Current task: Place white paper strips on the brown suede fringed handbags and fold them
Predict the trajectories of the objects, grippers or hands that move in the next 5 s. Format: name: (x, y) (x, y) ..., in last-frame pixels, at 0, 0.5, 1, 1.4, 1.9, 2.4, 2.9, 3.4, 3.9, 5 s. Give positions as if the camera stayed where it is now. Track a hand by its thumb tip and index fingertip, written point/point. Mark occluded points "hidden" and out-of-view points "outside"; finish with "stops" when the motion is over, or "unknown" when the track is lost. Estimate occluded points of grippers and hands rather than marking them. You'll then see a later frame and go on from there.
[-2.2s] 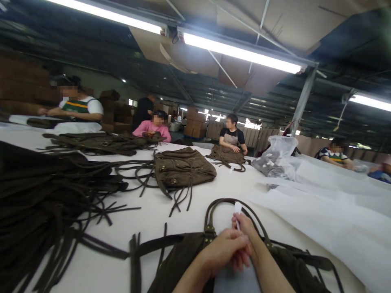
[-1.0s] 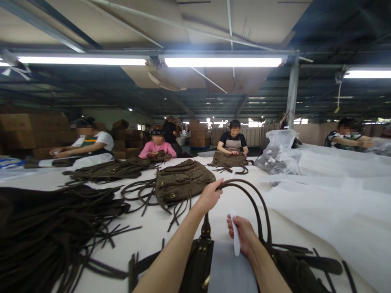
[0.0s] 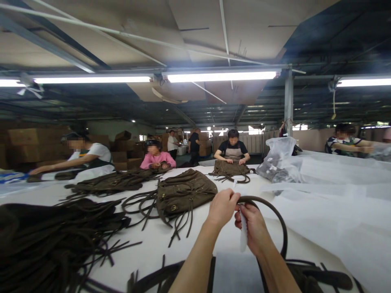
brown suede fringed handbag: (235, 277) (237, 277) (236, 279) (239, 277) (240, 278) (240, 280) (241, 281) (245, 283) (244, 287) outside
narrow white tie strip: (241, 218) (241, 213) (236, 195) (240, 205) (241, 210) (241, 212) (241, 216) (240, 220) (242, 214) (239, 224)
left hand: (237, 195)/(236, 203) (239, 195)/(236, 201) (238, 197)/(237, 197) (238, 199)/(238, 201) (236, 200)/(236, 203) (236, 205)/(237, 208) (236, 208)/(240, 211) (235, 216)/(239, 222) (235, 217)/(240, 222) outside
right hand: (238, 206)/(237, 204) (235, 209)/(234, 210) (241, 209)/(239, 195) (244, 200)/(246, 212) (243, 205)/(245, 218) (241, 200)/(245, 208) (244, 201)/(241, 205) (246, 203)/(250, 216) (251, 196)/(250, 204) (216, 264)/(210, 270)

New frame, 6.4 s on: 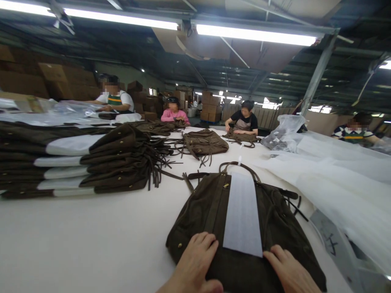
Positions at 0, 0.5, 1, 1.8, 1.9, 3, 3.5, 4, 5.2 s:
brown suede fringed handbag: (243, 228) (244, 230) (242, 215) (241, 209) (241, 208) (239, 204) (237, 201) stops
wide white paper strip: (243, 213) (244, 212) (244, 193) (243, 181) (244, 181) (242, 180) (242, 184) stops
left hand: outside/(222, 247) (221, 282)/(218, 251) (221, 221)/(225, 223) (235, 202)/(228, 204) (233, 203)/(227, 204) (235, 220)/(231, 209) (234, 214)/(232, 213) (233, 224)/(229, 227) (250, 238)/(266, 233)
right hand: (277, 284)/(262, 256) (272, 284)/(272, 260) (266, 243)/(267, 233) (257, 226)/(261, 223) (250, 222)/(256, 225) (284, 229)/(278, 223) (294, 238)/(277, 227) (292, 254)/(277, 240) (265, 213)/(266, 195)

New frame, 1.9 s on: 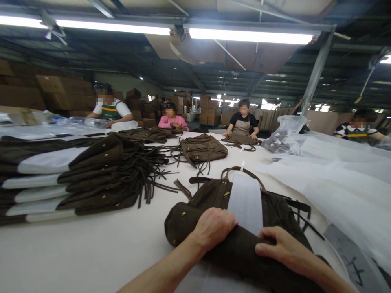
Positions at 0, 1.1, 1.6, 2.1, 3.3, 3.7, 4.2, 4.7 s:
brown suede fringed handbag: (244, 230) (242, 223) (240, 218) (241, 222) (238, 221) (237, 224) (241, 225) (241, 224)
wide white paper strip: (246, 204) (244, 205) (244, 213) stops
left hand: (235, 223)/(228, 224) (238, 244)/(233, 230) (237, 236)/(235, 235) (236, 250)/(232, 254) (258, 269)/(277, 263) (259, 277)/(275, 270) (253, 273)/(253, 270) (182, 253)/(193, 218)
right hand: (257, 251)/(264, 253) (298, 255)/(290, 246) (311, 265)/(289, 250) (311, 290)/(291, 270) (274, 237)/(273, 213) (276, 252)/(277, 228) (226, 235)/(220, 232) (213, 271)/(211, 232)

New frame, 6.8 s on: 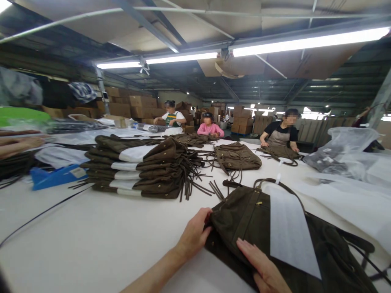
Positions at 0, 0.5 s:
left hand: (207, 228)/(213, 217) (214, 234)/(214, 223)
right hand: (261, 284)/(237, 247) (255, 278)/(235, 252)

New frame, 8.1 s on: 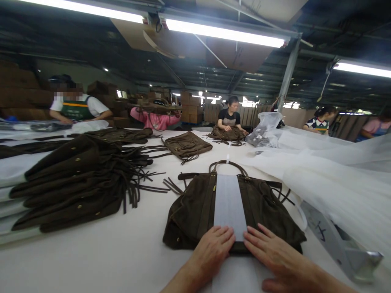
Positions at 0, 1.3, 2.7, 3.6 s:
left hand: (233, 253)/(238, 239) (198, 283)/(227, 252) (212, 243)/(221, 234) (208, 235)/(213, 229)
right hand: outside/(243, 245) (249, 260)/(246, 259) (245, 245)/(239, 240) (243, 232)/(241, 211)

